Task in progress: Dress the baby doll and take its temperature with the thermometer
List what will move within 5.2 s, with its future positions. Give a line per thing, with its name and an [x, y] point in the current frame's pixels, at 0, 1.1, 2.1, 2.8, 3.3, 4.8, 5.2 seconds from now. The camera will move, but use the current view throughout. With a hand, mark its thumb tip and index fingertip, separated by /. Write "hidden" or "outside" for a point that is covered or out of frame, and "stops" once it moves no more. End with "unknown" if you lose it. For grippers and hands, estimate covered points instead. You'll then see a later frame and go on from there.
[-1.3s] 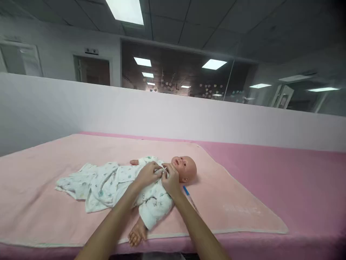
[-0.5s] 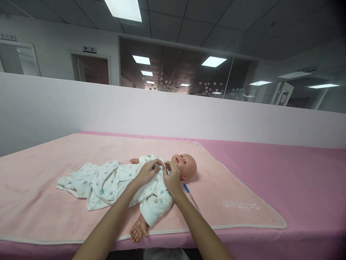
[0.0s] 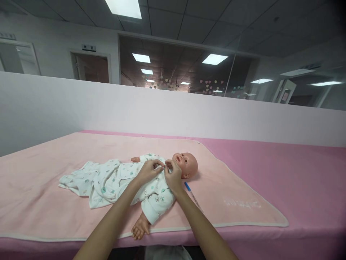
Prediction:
white patterned baby onesie: [123, 181] [120, 179] [120, 179] [113, 176] [111, 177] [118, 179] [118, 179]
left hand: [162, 167]/[165, 167] [149, 172]/[152, 173] [150, 173]/[152, 172] [133, 179]/[140, 171] [135, 179]/[139, 176] [138, 178]/[141, 172] [149, 158]/[150, 155]
right hand: [168, 166]/[165, 163] [155, 170]/[157, 170] [157, 169]/[157, 170] [140, 173]/[140, 173] [140, 173]/[139, 174] [153, 164]/[148, 161] [193, 146]/[192, 145]

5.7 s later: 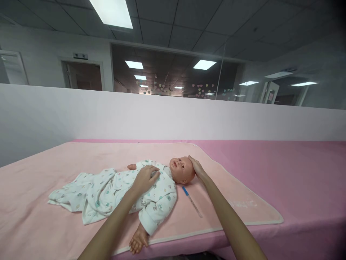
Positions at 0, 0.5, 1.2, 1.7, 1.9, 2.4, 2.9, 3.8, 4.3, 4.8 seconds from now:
glass thermometer with blue cap: [191, 201] [191, 200] [156, 162] [152, 150] [189, 135] [165, 169] [192, 200] [195, 198] stops
left hand: [159, 171]/[161, 172] [160, 172]/[161, 172] [142, 161]/[142, 161] [139, 162]/[139, 162] [138, 160]/[139, 159] [139, 159]/[143, 158] [165, 175]/[165, 172] [157, 170]/[161, 172] [159, 174]/[164, 170] [159, 173]/[164, 169]
right hand: [188, 156]/[184, 160] [197, 202]/[198, 205] [164, 159]/[162, 162] [160, 136]/[155, 145] [177, 124]/[176, 141] [165, 154]/[173, 168] [188, 200]/[186, 204] [160, 172]/[153, 165] [163, 174]/[158, 164] [165, 173]/[160, 165]

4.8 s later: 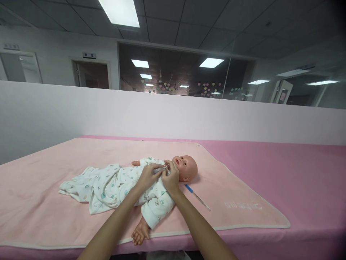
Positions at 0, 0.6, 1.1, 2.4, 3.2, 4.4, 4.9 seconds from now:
white patterned baby onesie: [122, 185] [122, 184] [116, 182] [118, 182] [112, 179] [111, 181] [126, 191]
left hand: [162, 171]/[167, 166] [159, 166]/[160, 161] [151, 172]/[154, 171] [150, 169]/[153, 171] [136, 178]/[138, 177] [136, 178]/[136, 180] [147, 159]/[147, 158]
right hand: [168, 171]/[164, 162] [167, 172]/[161, 166] [156, 172]/[154, 172] [153, 171]/[152, 173] [155, 169]/[153, 171] [154, 171]/[153, 172] [207, 205]/[207, 202]

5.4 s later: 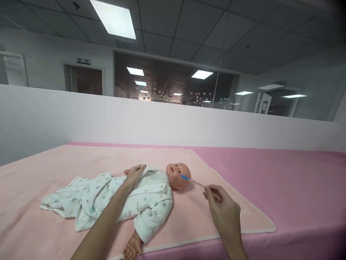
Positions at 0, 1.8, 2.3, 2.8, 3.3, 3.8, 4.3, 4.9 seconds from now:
left hand: [147, 165]/[148, 171] [147, 173]/[144, 175] [151, 173]/[148, 171] [156, 179]/[148, 168] [156, 178]/[148, 168] [155, 177]/[148, 168] [155, 177]/[148, 168] [144, 167]/[142, 168]
right hand: [207, 189]/[206, 191] [170, 165]/[170, 166] [182, 164]/[179, 167] [182, 166]/[179, 161] [183, 164]/[178, 167] [183, 165]/[178, 167] [183, 164]/[180, 159] [184, 162]/[179, 165]

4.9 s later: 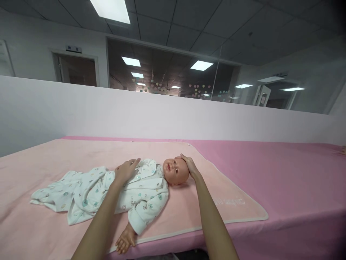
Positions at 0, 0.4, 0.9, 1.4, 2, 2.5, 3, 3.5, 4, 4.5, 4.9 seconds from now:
glass thermometer with blue cap: hidden hidden hidden hidden [151, 153] [145, 155] [145, 156] [190, 186] [193, 197] stops
left hand: [140, 160]/[138, 161] [154, 168]/[155, 169] [148, 163]/[150, 169] [146, 159]/[147, 166] [139, 155]/[142, 157] [136, 157]/[136, 153] [137, 160]/[134, 157] [145, 162]/[148, 155] [159, 186]/[162, 172] [150, 170]/[155, 161] [154, 168]/[157, 167]
right hand: [180, 154]/[176, 158] [175, 154]/[173, 156] [153, 172]/[152, 175] [154, 165]/[150, 167] [167, 152]/[163, 150] [161, 157]/[157, 152] [160, 158]/[157, 154] [203, 199]/[201, 193] [197, 205]/[194, 201] [153, 174]/[148, 169] [159, 172]/[153, 168]

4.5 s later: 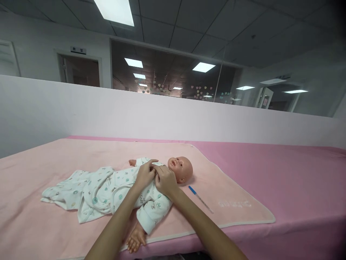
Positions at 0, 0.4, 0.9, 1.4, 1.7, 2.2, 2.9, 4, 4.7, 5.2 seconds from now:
left hand: [156, 170]/[160, 162] [160, 169]/[163, 168] [160, 168]/[164, 168] [159, 168]/[163, 168] [159, 168]/[163, 167] [157, 167]/[161, 162] [158, 172]/[161, 169] [154, 179]/[155, 172] [150, 173]/[149, 175] [150, 176]/[150, 170]
right hand: [159, 174]/[154, 170] [165, 173]/[159, 169] [163, 170]/[159, 167] [162, 170]/[158, 168] [163, 170]/[158, 168] [162, 171]/[157, 169] [162, 172]/[156, 168] [160, 174]/[155, 173] [153, 175]/[151, 174] [152, 175]/[151, 175]

